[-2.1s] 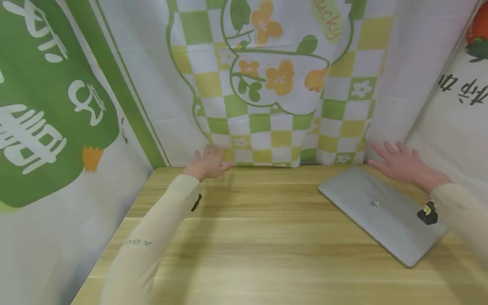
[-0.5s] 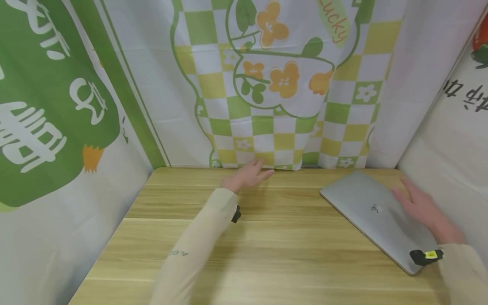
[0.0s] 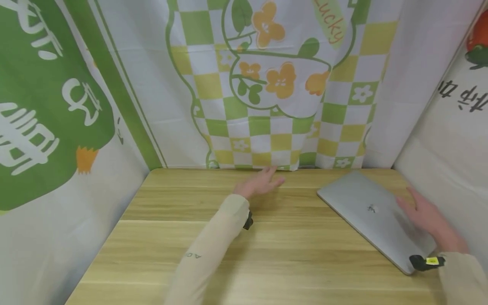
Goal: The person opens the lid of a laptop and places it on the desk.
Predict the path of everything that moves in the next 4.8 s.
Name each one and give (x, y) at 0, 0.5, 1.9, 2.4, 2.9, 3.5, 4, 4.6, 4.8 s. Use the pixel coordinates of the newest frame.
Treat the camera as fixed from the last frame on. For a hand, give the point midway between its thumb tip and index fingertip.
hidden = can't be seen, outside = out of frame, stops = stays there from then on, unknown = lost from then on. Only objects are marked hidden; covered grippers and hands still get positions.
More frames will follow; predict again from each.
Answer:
silver laptop: (377, 217) (377, 217) (377, 217) (377, 217) (377, 216) (378, 218) (375, 218) (365, 220) (363, 221)
left hand: (274, 170) (286, 174) (311, 182) (314, 184) (316, 187) (316, 190) (309, 196) (302, 194) (300, 193)
right hand: (394, 190) (397, 198) (404, 210) (409, 212) unknown

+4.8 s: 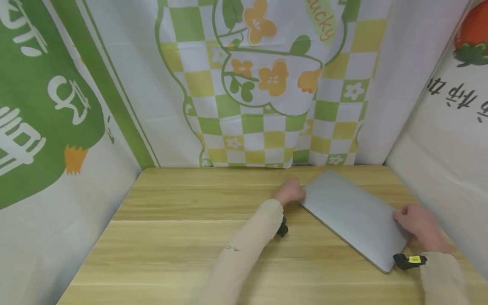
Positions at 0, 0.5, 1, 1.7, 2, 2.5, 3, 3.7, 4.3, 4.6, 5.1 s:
silver laptop: (355, 217) (350, 217) (345, 218) (340, 218) (339, 218) (335, 219) (328, 219) (319, 220) (313, 221) (310, 221) (305, 223)
left hand: (293, 190) (289, 192) (286, 193) (282, 195) (281, 196) (277, 198) (272, 201) (262, 207) (258, 211) (255, 213) (250, 218)
right hand: (389, 216) (385, 210) (380, 211) (375, 209) (372, 208) (367, 208) (359, 206) (347, 204) (339, 203) (336, 202) (329, 201)

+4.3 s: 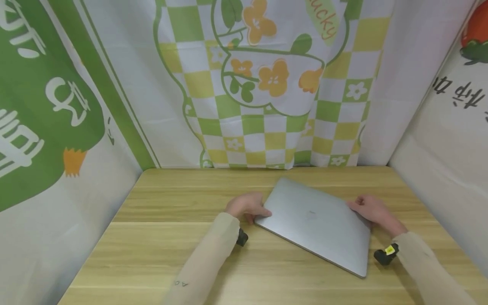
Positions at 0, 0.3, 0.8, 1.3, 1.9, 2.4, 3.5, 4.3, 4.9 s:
silver laptop: (315, 223) (311, 223) (306, 225) (300, 227) (292, 229) (290, 231) (281, 233) stops
left hand: (259, 213) (256, 215) (250, 221) (245, 226) (237, 234) (234, 237) (222, 249) stops
right hand: (342, 205) (338, 204) (332, 203) (323, 201) (313, 200) (308, 200) (297, 201) (296, 202) (293, 219)

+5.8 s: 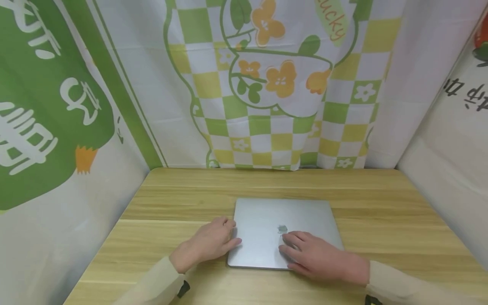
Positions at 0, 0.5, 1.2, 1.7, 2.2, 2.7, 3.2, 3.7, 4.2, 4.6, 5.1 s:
left hand: (231, 231) (232, 236) (228, 242) (227, 244) unknown
right hand: (276, 254) (269, 260) (268, 258) (269, 257) (269, 256) (268, 259) (269, 259) (270, 255) (272, 250) (271, 249) (272, 244)

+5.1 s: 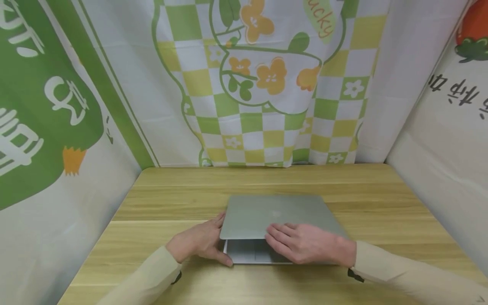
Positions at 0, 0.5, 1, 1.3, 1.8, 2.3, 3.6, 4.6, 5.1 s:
silver laptop: (281, 228) (281, 228) (281, 228) (281, 227) (282, 227) (282, 226) (281, 218) (280, 212) (281, 209)
right hand: (265, 240) (265, 233) (265, 226) (266, 224) (266, 218) (266, 213) (272, 174) (277, 166) (287, 160)

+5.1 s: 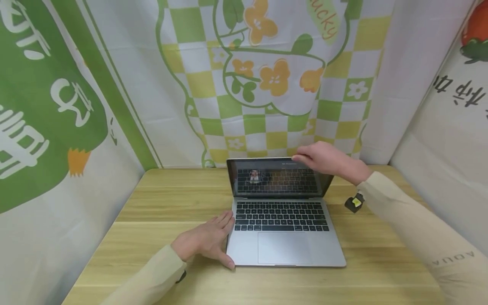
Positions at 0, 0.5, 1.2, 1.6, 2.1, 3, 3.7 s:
right hand: (290, 161) (293, 154) (298, 147) (301, 145) (305, 141) stops

